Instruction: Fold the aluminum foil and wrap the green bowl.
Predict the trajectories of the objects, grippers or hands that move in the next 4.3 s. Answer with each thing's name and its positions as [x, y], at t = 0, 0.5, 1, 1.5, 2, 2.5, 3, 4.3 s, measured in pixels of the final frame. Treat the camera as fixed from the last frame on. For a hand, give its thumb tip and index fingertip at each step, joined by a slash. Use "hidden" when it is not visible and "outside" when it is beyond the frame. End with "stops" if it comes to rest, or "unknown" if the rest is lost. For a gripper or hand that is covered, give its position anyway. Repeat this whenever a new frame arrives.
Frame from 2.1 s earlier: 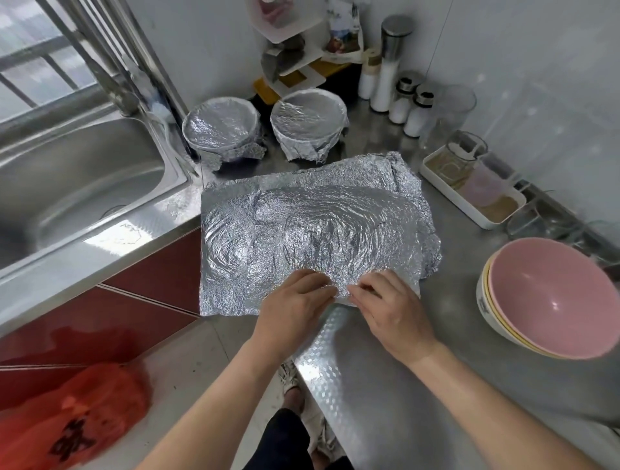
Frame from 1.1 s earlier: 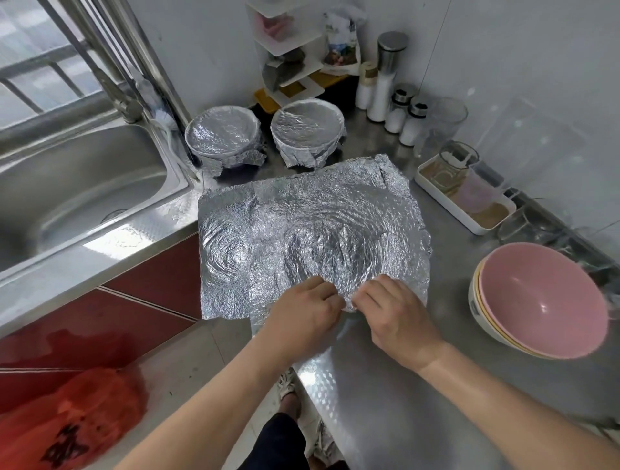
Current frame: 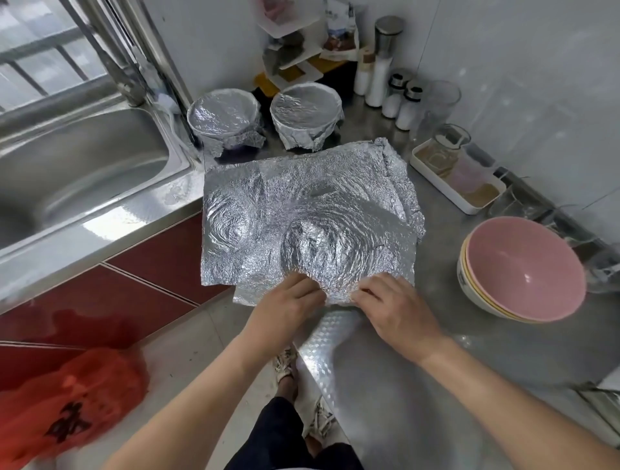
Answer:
left hand: [324, 300]/[322, 299] [347, 308]/[342, 296] [343, 304]/[344, 279] [377, 283]/[365, 243] [373, 283]/[358, 241] [344, 289]/[338, 251] [269, 258]/[250, 244] [300, 249]/[296, 229]
right hand: [365, 299]/[358, 297] [349, 300]/[349, 294] [394, 255]/[406, 233] [387, 252]/[408, 230] [386, 252]/[392, 240] [390, 253]/[405, 239] [384, 255]/[404, 232] [372, 221]/[375, 226]

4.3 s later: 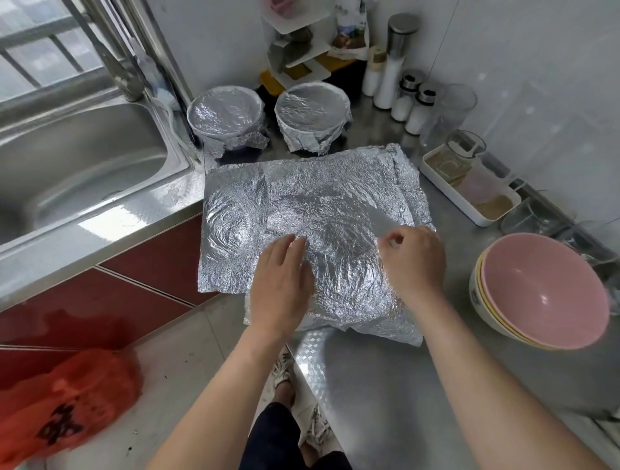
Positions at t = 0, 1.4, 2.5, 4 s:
crinkled aluminum foil sheet: [334, 271] [344, 274] [339, 284] [335, 320]
left hand: [304, 262]/[300, 240] [355, 226]/[353, 227] [319, 226]/[317, 230] [333, 255]/[332, 251]
right hand: [382, 234]/[384, 239] [363, 227]/[361, 225] [336, 225]/[332, 227] [362, 265]/[357, 264]

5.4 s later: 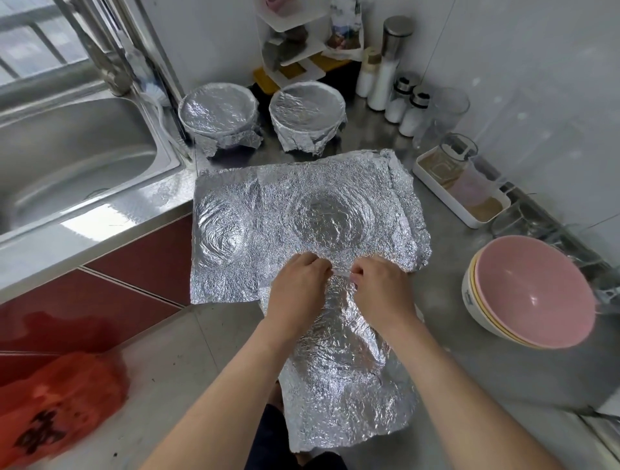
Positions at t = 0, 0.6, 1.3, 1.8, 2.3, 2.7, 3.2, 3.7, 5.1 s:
crinkled aluminum foil sheet: [341, 344] [345, 332] [342, 334] [340, 348] [334, 340] [334, 338] [336, 346] [340, 340] [340, 337]
left hand: [329, 267]/[328, 265] [344, 262]/[344, 255] [342, 257]/[340, 252] [349, 261]/[353, 264] [345, 270]/[351, 261] [343, 269]/[343, 265] [344, 263]/[344, 265] [360, 261]/[366, 249] [367, 275]/[370, 269]
right hand: [355, 274]/[351, 276] [384, 279]/[378, 282] [355, 258]/[350, 256] [373, 279]/[366, 279] [370, 274]/[374, 263] [364, 267]/[362, 271] [367, 285]/[368, 279] [385, 286]/[391, 280] [383, 279]/[380, 280]

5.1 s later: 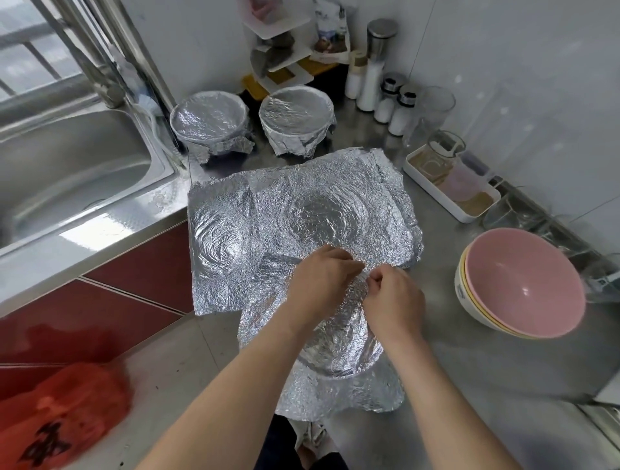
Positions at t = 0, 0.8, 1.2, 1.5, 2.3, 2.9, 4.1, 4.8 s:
foil-covered green bowl: hidden [330, 321] [329, 322] [332, 319] [333, 318] [337, 322] [336, 324] [338, 332]
left hand: [359, 273]/[362, 266] [314, 267]/[312, 263] [313, 262]/[314, 262] [331, 258]/[330, 251] [325, 260]/[322, 260] [343, 261]/[344, 257] [336, 258]/[338, 257] [355, 267]/[349, 271]
right hand: [375, 275]/[371, 277] [346, 260]/[347, 260] [349, 260]/[348, 263] [373, 271]/[368, 273] [352, 261]/[349, 269] [377, 274]/[370, 272] [361, 267]/[356, 268] [358, 277]/[351, 277]

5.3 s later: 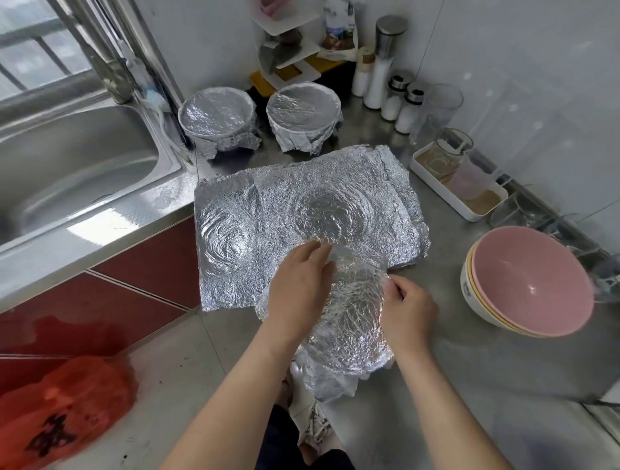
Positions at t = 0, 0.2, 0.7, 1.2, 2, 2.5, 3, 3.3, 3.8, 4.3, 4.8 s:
crinkled aluminum foil sheet: [341, 318] [343, 319] [344, 318] [344, 319] [343, 315] [345, 317] [349, 334] [350, 335] [351, 340] [357, 343] [361, 343]
foil-covered green bowl: [343, 318] [344, 319] [345, 318] [344, 319] [343, 315] [345, 317] [349, 334] [350, 335] [351, 340] [357, 343] [361, 343]
left hand: [332, 261]/[329, 243] [332, 264]/[330, 254] [333, 256]/[333, 267] [345, 255]/[346, 253] [307, 255]/[308, 247] [311, 272]/[312, 263] [319, 283]/[316, 267] [325, 285]/[322, 267] [317, 303]/[314, 285] [321, 288]/[325, 275] [327, 302]/[319, 277]
right hand: [391, 279]/[384, 286] [384, 275]/[386, 263] [375, 268]/[368, 271] [377, 269]/[369, 275] [392, 276]/[384, 284] [359, 257]/[350, 264] [364, 276]/[358, 280] [357, 278]/[349, 272] [340, 267]/[340, 269] [356, 279]/[361, 289] [360, 280]/[349, 270]

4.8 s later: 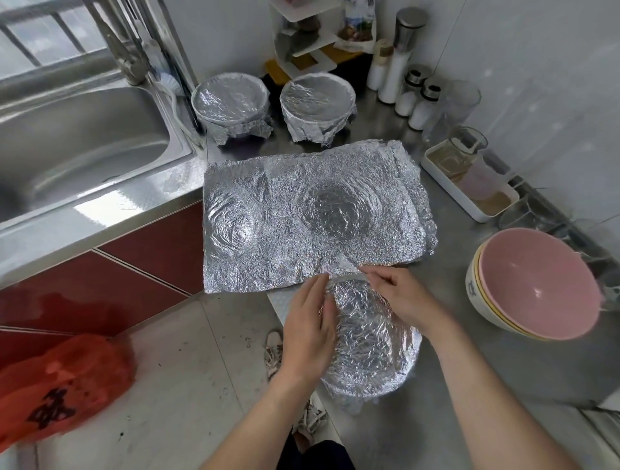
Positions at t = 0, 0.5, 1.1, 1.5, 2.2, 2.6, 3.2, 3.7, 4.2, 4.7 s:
crinkled aluminum foil sheet: [363, 335] [362, 333] [362, 327] [355, 305] [353, 307] [347, 309] [342, 304] [349, 305] [353, 308] [352, 309]
foil-covered green bowl: [363, 335] [362, 333] [362, 327] [355, 305] [353, 307] [347, 309] [342, 305] [349, 307] [353, 310] [352, 312]
left hand: [333, 293]/[325, 267] [343, 299]/[332, 266] [339, 286]/[334, 258] [332, 267]/[322, 243] [334, 264]/[327, 240] [367, 309]/[361, 278] [372, 334]/[353, 290] [321, 276]/[305, 250] [324, 267]/[323, 246] [301, 296]/[300, 287]
right hand: [366, 273]/[355, 263] [365, 269]/[358, 256] [393, 286]/[383, 272] [397, 285]/[391, 272] [384, 265]/[380, 254] [386, 273]/[393, 255] [388, 266]/[378, 267] [370, 248]/[358, 258] [361, 251]/[352, 246] [373, 261]/[366, 253]

